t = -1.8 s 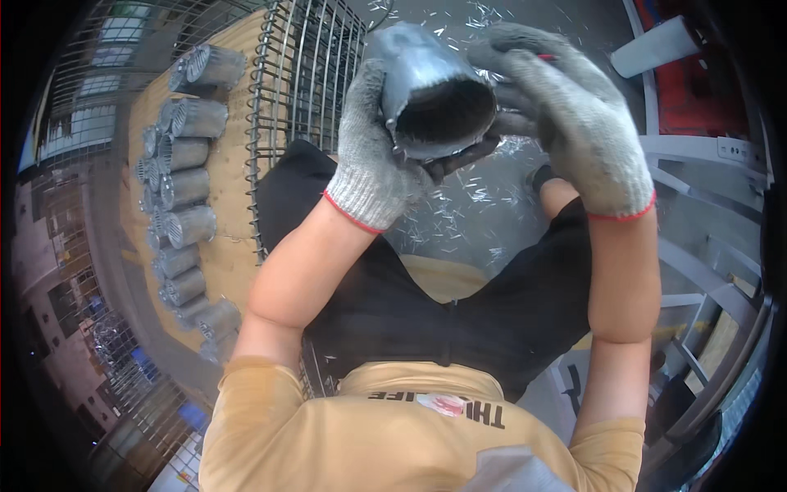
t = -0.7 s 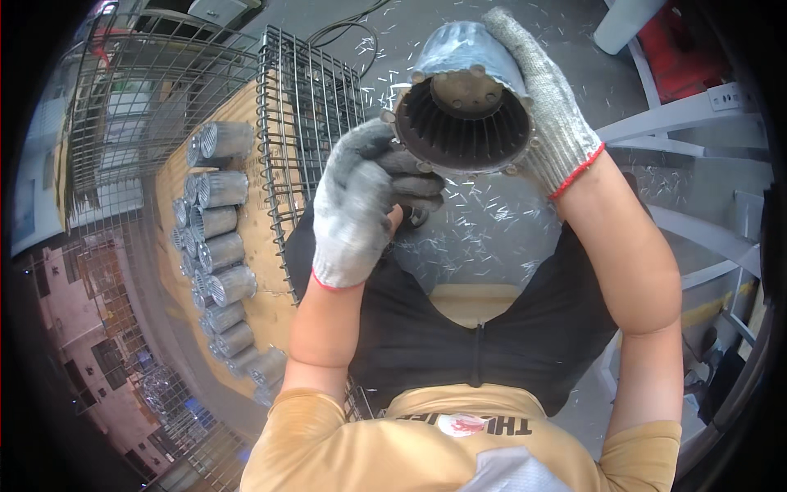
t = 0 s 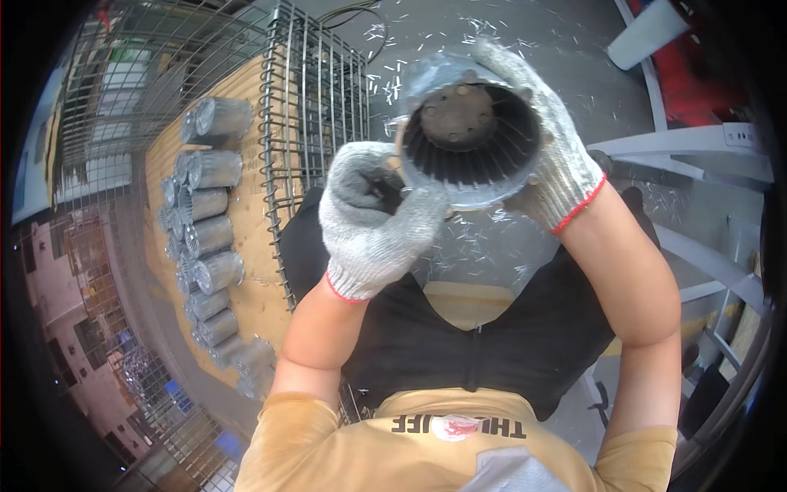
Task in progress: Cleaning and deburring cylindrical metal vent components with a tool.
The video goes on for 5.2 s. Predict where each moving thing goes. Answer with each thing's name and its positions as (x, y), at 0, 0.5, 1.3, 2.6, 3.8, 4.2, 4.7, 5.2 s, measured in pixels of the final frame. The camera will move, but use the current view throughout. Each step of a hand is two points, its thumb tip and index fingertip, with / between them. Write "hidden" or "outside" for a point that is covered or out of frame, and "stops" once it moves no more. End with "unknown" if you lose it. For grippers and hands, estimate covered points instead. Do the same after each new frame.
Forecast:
cylindrical metal vent housing: (467, 130) (445, 124) (478, 125) (571, 87) (466, 139) (465, 169) (427, 257) (382, 200)
thin red-handled deburring file: hidden hidden hidden hidden (545, 56) (584, 59) (608, 128) (567, 102)
left hand: (441, 194)/(404, 158) (418, 180)/(386, 149) (443, 191)/(408, 149) (454, 196)/(435, 109) (401, 176)/(389, 100) (297, 153)/(367, 101) (346, 187)/(432, 137) (253, 228)/(349, 114)
right hand: (484, 55)/(431, 75) (478, 40)/(441, 54) (496, 61)/(450, 76) (649, 45)/(541, 22) (495, 176)/(519, 26) (481, 209)/(530, 39) (481, 306)/(431, 214) (668, 87)/(574, 57)

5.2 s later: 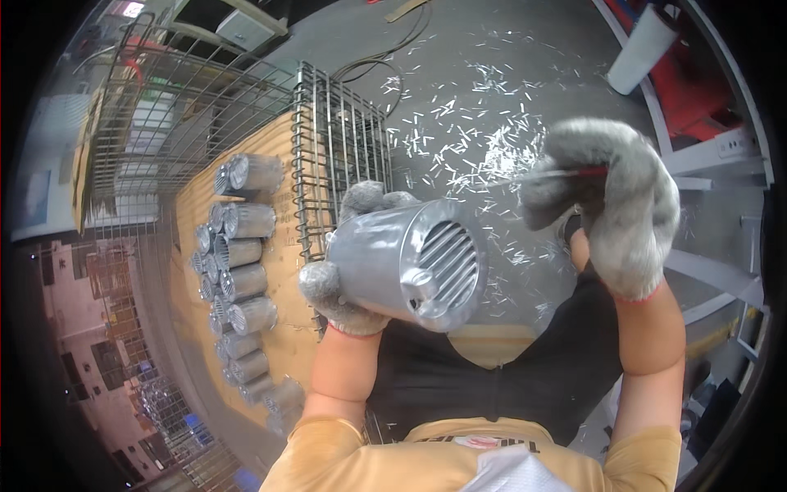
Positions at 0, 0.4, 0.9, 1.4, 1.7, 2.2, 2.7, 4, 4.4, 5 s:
cylindrical metal vent housing: (284, 396) (284, 396) (284, 396) (284, 396) (284, 396) (284, 396) (284, 396) (284, 396) (284, 396) (290, 379)
thin red-handled deburring file: (547, 176) (510, 235) (507, 213) (502, 240) (518, 230) (527, 241) (507, 268) hidden hidden hidden
left hand: (302, 287)/(374, 188) (299, 280)/(365, 190) (325, 277)/(383, 186) (323, 278)/(386, 188) (314, 268)/(382, 186) (312, 274)/(373, 185) (291, 278)/(365, 185) (404, 184)/(413, 166) (322, 267)/(308, 236) (308, 381)/(270, 372)
right hand: (631, 148)/(555, 129) (583, 264)/(541, 235) (587, 171)/(551, 179) (539, 248)/(518, 243) (572, 184)/(546, 199) (622, 180)/(572, 198) (562, 276)/(527, 251) unknown

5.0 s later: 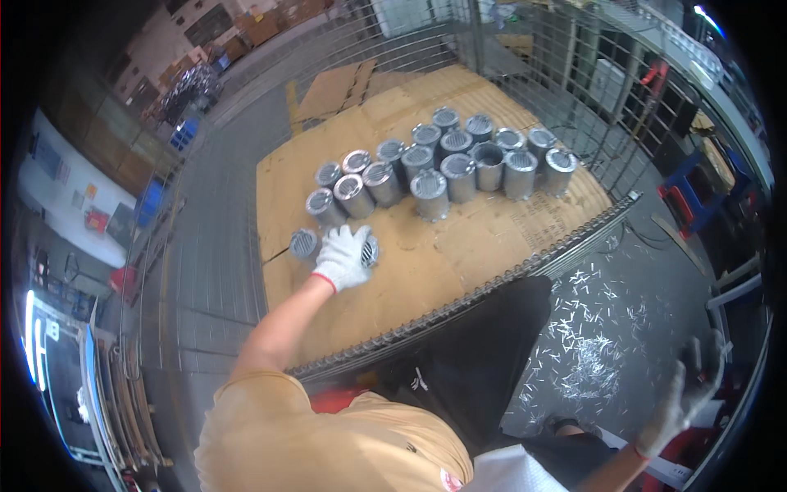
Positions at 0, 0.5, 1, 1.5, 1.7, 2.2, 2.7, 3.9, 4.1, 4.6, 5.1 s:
cylindrical metal vent housing: (362, 251) (641, 364) (638, 347) (620, 329) (616, 330) stops
thin red-handled deburring file: hidden (691, 341) (675, 332) (665, 368) (660, 372) (636, 372) (645, 382) (648, 386) (644, 374) (650, 371) (654, 371)
left hand: (368, 271)/(360, 227) (624, 396)/(677, 343) (637, 308)/(647, 314) (620, 299)/(625, 282) (619, 304)/(620, 283) (619, 306)/(625, 289) (617, 301)/(626, 289) (624, 303)/(625, 288) (620, 310)/(624, 288) (617, 309)/(626, 293) (623, 300)/(627, 295)
right hand: (683, 366)/(717, 343) (647, 366)/(669, 329) (611, 373)/(660, 339) (690, 405)/(679, 378) (676, 412)/(661, 387) (623, 391)/(633, 385) (651, 403)/(653, 396) (664, 413)/(647, 400) (655, 397)/(643, 388) (656, 401)/(644, 391) (666, 401)/(667, 381)

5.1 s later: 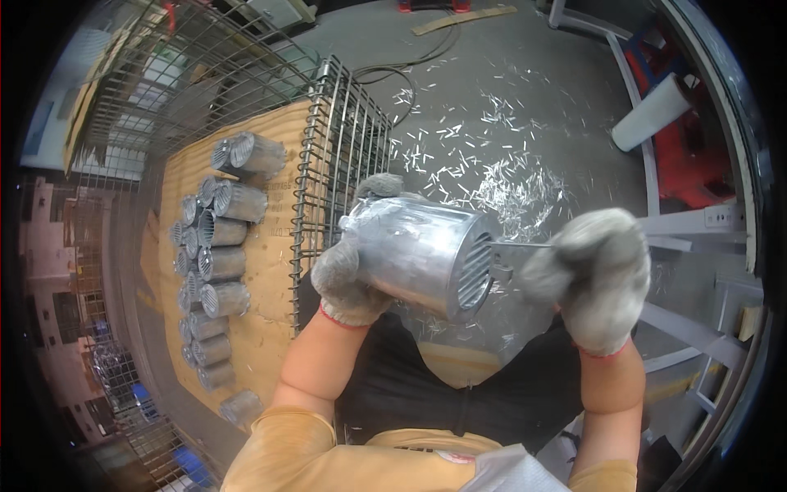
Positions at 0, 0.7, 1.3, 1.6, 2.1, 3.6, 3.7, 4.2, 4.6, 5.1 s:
cylindrical metal vent housing: (421, 255) (464, 273) (417, 265) (424, 253) (437, 251) (403, 251) (404, 251) (409, 247) (413, 248) (418, 250)
thin red-handled deburring file: (526, 245) (548, 218) (566, 195) (536, 259) (526, 242) (502, 276) (506, 277) (536, 250) (521, 255) (498, 275)
left hand: (340, 251)/(395, 180) (392, 224)/(452, 194) (327, 250)/(400, 177) (339, 240)/(405, 177) (364, 240)/(418, 177) (313, 249)/(379, 171) (313, 249)/(378, 172) (314, 236)/(384, 171) (314, 241)/(391, 174) (328, 235)/(394, 172)
right hand: (602, 261)/(572, 229) (492, 298)/(497, 256) (584, 269)/(580, 227) (563, 309)/(558, 284) (580, 249)/(561, 225) (535, 303)/(515, 293) (541, 305)/(523, 293) (634, 246)/(583, 242) (581, 262)/(556, 241) (552, 292)/(527, 270)

